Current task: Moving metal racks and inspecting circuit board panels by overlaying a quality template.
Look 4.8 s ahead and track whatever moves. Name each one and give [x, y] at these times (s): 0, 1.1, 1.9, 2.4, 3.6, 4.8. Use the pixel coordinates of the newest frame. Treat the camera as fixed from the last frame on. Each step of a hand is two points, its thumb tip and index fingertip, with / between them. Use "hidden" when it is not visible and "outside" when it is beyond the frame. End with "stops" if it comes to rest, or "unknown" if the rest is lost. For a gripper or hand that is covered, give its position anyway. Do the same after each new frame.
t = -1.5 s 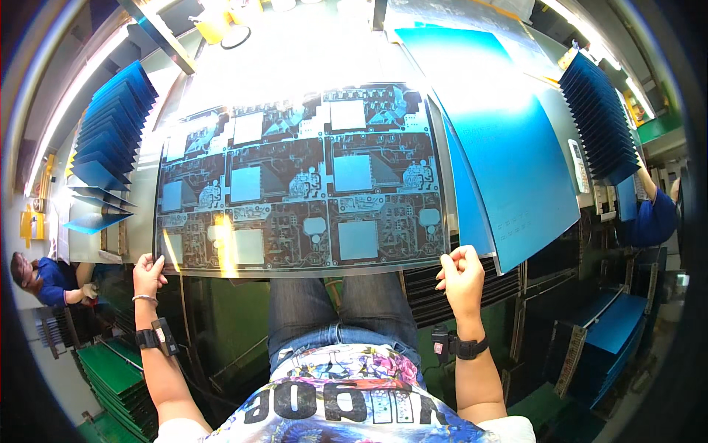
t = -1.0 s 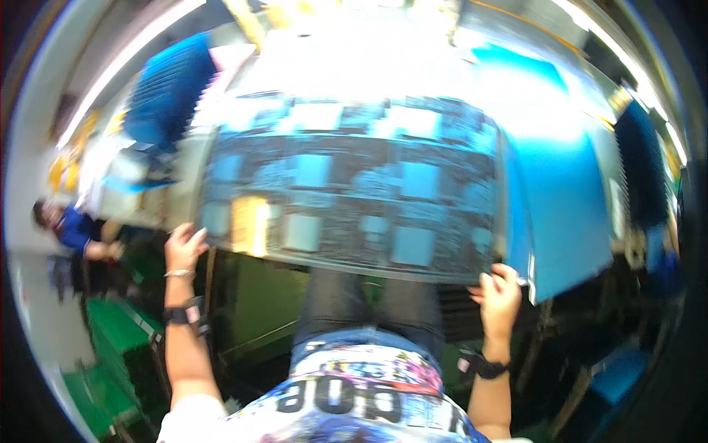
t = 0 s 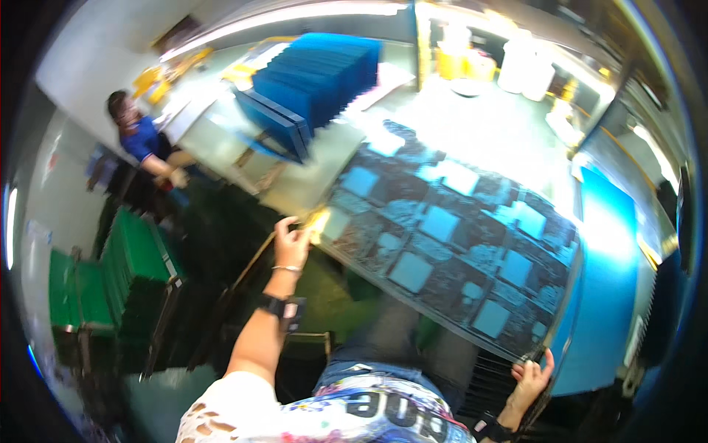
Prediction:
black circuit template film: [442, 230] [435, 252] [434, 250] [437, 252] [419, 237] [429, 250]
large blue circuit board panel: [442, 230] [431, 249] stops
metal rack of blue panels: [308, 94] [308, 94] [308, 94] [308, 94] [297, 95] [291, 91]
left hand: [308, 229]/[295, 220] [284, 257]/[285, 244] [376, 158]/[357, 135] [375, 152]/[361, 134] [281, 167]/[267, 166] [229, 168]/[242, 176]
right hand: [530, 362]/[548, 350] [558, 267]/[560, 241] [559, 249]/[562, 229] [542, 330]/[550, 305] [521, 349]/[523, 334] [593, 342]/[598, 329]

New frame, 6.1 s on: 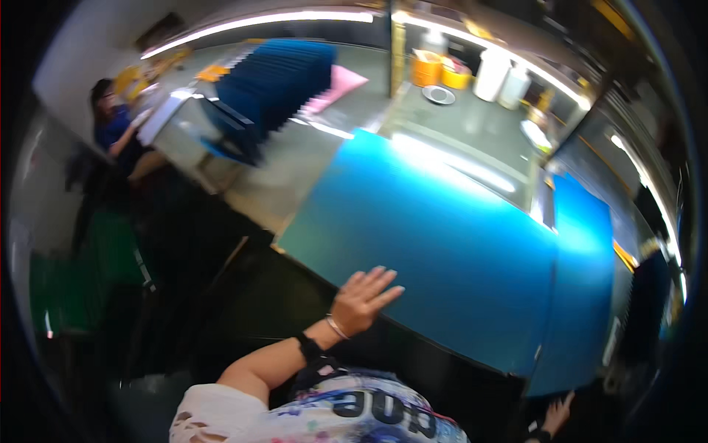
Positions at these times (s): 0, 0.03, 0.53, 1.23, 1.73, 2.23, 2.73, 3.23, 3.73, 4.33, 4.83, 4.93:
black circuit template film: hidden hidden hidden hidden hidden [590, 328] [567, 302] [576, 304] [657, 290] [558, 327] [498, 274] [470, 251]
large blue circuit board panel: [581, 282] [581, 282] [572, 279] [587, 296] [639, 377] [602, 352] [568, 303] [560, 307] [566, 293] stops
left hand: [373, 299]/[397, 289] [369, 297]/[392, 288] [360, 299]/[384, 287] [355, 309]/[382, 289] [584, 276]/[579, 288] [551, 316]/[554, 318] [524, 304]/[530, 314] [536, 283]/[542, 305] [539, 301]/[532, 300] [510, 225]/[530, 257] [368, 209]/[368, 210] [312, 197]/[302, 204]
right hand: [570, 389]/[568, 392] [566, 386]/[564, 386] [566, 371]/[558, 366] [586, 374]/[578, 366] outside/[592, 434] [543, 417]/[555, 405] [471, 396]/[488, 392] [547, 388]/[543, 387] unknown

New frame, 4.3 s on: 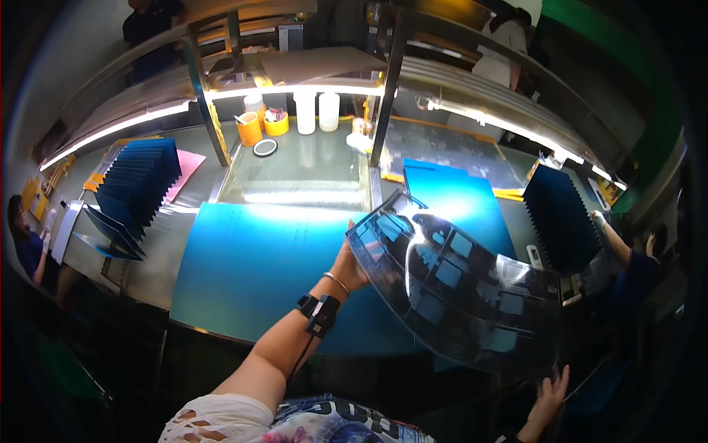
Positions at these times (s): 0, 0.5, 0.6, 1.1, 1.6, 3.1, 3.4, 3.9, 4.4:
black circuit template film: [459, 288] [355, 271] [322, 262] [299, 281] [298, 282] [294, 281] [275, 285] [258, 287] [257, 287]
left hand: [352, 225]/[392, 242] [226, 260]/[228, 261] [188, 266]/[183, 273] [167, 306]/[163, 307] [163, 307]/[160, 312] [158, 316]/[157, 319] [149, 315]/[150, 316] [164, 318]/[162, 322] [162, 318]/[160, 324]
right hand: [549, 380]/[562, 366] [481, 360]/[481, 353] [445, 349]/[445, 340] [413, 348]/[418, 352] [414, 347]/[415, 351] [415, 347]/[417, 351] [409, 345]/[412, 344] [416, 343]/[419, 338] [417, 343]/[420, 337]

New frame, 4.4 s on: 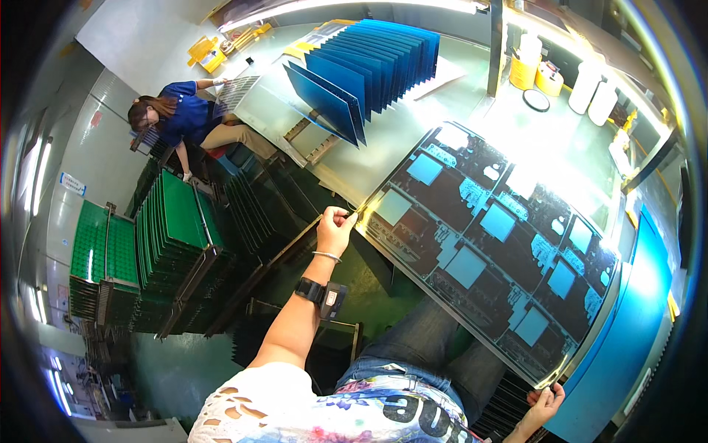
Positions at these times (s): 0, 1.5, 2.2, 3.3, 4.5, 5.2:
black circuit template film: [487, 246] [508, 245] [513, 243] [518, 257] hidden hidden
large blue circuit board panel: [628, 327] [628, 327] [628, 327] [628, 327] [628, 327] [615, 336]
left hand: [351, 214]/[345, 219] [457, 147]/[445, 125] [454, 142]/[443, 118] [375, 230]/[395, 242] [512, 328]/[516, 332] [529, 340]/[531, 345]
right hand: [551, 388]/[556, 384] [606, 285]/[617, 263] [592, 324]/[604, 305] [552, 384]/[548, 373] unknown

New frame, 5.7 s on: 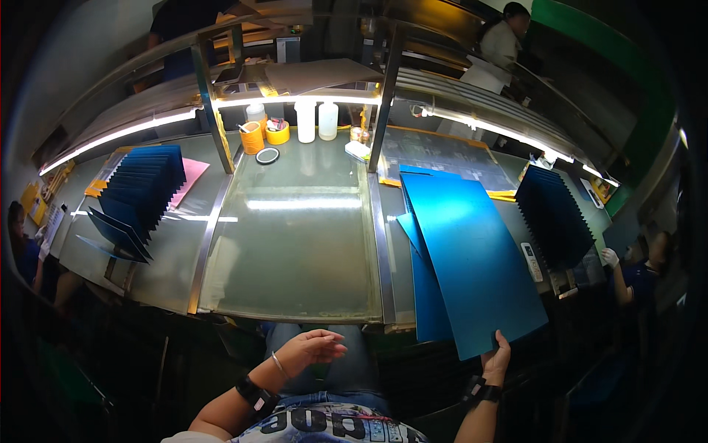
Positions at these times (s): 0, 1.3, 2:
large blue circuit board panel: [473, 260] [367, 275] [329, 283]
left hand: [329, 337]/[339, 338] [332, 302]/[338, 298] [288, 321]/[291, 310]
right hand: [502, 331]/[498, 325] [424, 376]/[418, 364] [455, 264]/[474, 251]

